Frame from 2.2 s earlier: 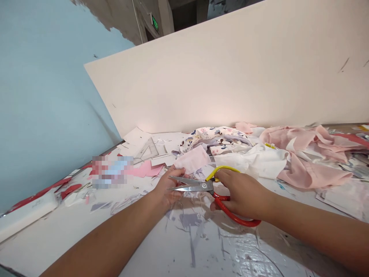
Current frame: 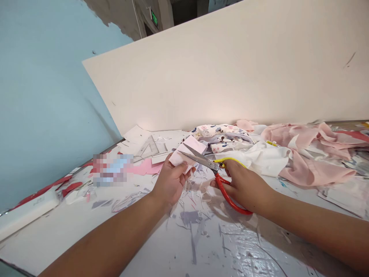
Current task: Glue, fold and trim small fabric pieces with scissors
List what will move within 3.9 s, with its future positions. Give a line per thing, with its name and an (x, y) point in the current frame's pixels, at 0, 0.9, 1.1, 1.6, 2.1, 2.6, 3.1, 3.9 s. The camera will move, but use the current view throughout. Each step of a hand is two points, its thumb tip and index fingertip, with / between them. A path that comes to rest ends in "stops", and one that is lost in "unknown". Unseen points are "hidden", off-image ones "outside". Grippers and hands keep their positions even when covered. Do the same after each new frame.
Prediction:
scissors with red and yellow handles: (218, 171) (217, 173) (217, 174) (217, 174) (217, 174) (219, 174) (223, 169) (215, 197)
pale pink fabric rectangle: (187, 153) (188, 156) (188, 156) (189, 157) (189, 158) (190, 160) (192, 159) (188, 160)
left hand: (190, 162)/(183, 154) (190, 164)/(183, 159) (190, 165)/(183, 159) (191, 166)/(185, 158) (190, 167)/(185, 158) (191, 168)/(185, 161) (192, 167)/(186, 160) (181, 163)/(178, 156)
right hand: (213, 179)/(224, 176) (215, 180)/(222, 178) (219, 179)/(225, 179) (221, 180)/(227, 181) (220, 179)/(228, 182) (214, 176)/(225, 183) (215, 176)/(221, 177) (217, 202)/(222, 193)

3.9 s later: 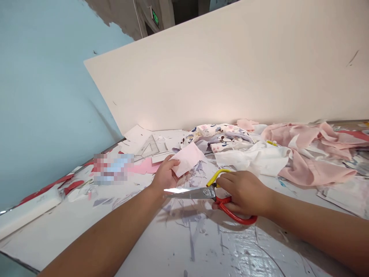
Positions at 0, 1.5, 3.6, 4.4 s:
scissors with red and yellow handles: (214, 195) (215, 172) (222, 172) (238, 160)
pale pink fabric rectangle: (187, 158) (185, 152) (191, 158) (205, 170)
left hand: (180, 161)/(178, 155) (181, 155)/(177, 156) (182, 162)/(179, 154) (198, 173)/(197, 166)
right hand: (216, 200)/(221, 192) (212, 190)/(224, 179) (214, 183)/(216, 180) (217, 173)/(224, 174)

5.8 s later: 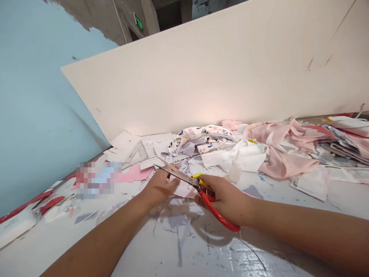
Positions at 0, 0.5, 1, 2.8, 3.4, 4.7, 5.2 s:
scissors with red and yellow handles: (199, 189) (215, 161) (224, 144) (226, 148) (203, 178) (202, 181) (202, 181)
large white cloth: (238, 157) (238, 157) (246, 146) hidden (225, 152) stops
left hand: (180, 179)/(179, 170) (189, 179)/(193, 165) (212, 159)/(205, 148) unknown

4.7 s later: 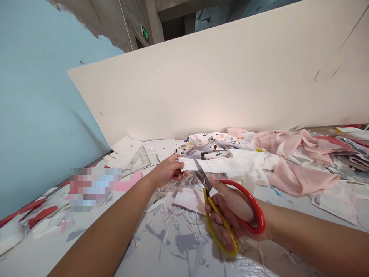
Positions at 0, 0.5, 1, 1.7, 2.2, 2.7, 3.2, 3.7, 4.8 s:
scissors with red and yellow handles: (216, 196) (216, 197) (215, 198) (213, 196) (215, 190) stops
large white cloth: (238, 165) (238, 165) (238, 165) (237, 165) (239, 165) (239, 165) (239, 165) (240, 165) (245, 166)
right hand: (213, 178)/(210, 211) (212, 177)/(211, 211) (209, 179)/(212, 210) (210, 177)/(207, 207) (213, 171)/(206, 201) (214, 170)/(211, 204) (210, 171)/(213, 206) (213, 169)/(207, 202) (207, 176)/(210, 201)

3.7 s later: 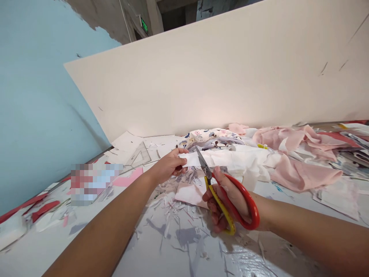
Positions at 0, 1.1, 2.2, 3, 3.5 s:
scissors with red and yellow handles: (216, 185) (214, 184) (225, 169) (225, 174) (230, 174)
small white fabric piece: hidden (192, 162) (200, 181) (210, 205) (206, 194)
left hand: (187, 161)/(188, 154) (189, 162)/(190, 154) (210, 194)/(208, 183) (203, 198)/(197, 191) (209, 206)/(200, 195)
right hand: (215, 164)/(208, 197) (208, 171)/(211, 196) (206, 184)/(215, 179) (214, 192)/(217, 191) (210, 189)/(217, 183)

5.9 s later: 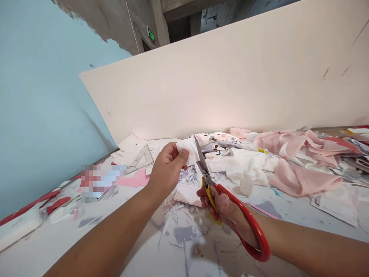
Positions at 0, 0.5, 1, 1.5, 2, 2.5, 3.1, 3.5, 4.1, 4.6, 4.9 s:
scissors with red and yellow handles: (215, 192) (216, 192) (217, 192) (216, 193) (214, 195) (215, 194) (216, 192) (218, 186) (223, 175) (200, 182) (205, 176)
pale pink fabric rectangle: (188, 194) (188, 194) (188, 194) (188, 194) (188, 194) (188, 194) (188, 194) (188, 194) (188, 194) (193, 196) (200, 196)
small white fabric piece: (188, 150) (188, 150) (188, 150) (186, 151) (184, 151) (187, 154) (189, 154) (190, 156) (186, 180) (180, 186) (182, 186)
left hand: (187, 149)/(183, 156) (188, 150)/(184, 157) (186, 150)/(183, 157) (189, 151)/(184, 166) (188, 153)/(179, 165) (192, 157)/(183, 170) (192, 158)/(184, 170) (194, 159)/(185, 172) (185, 187)/(184, 191) (178, 190)/(178, 194) (182, 187)/(181, 190)

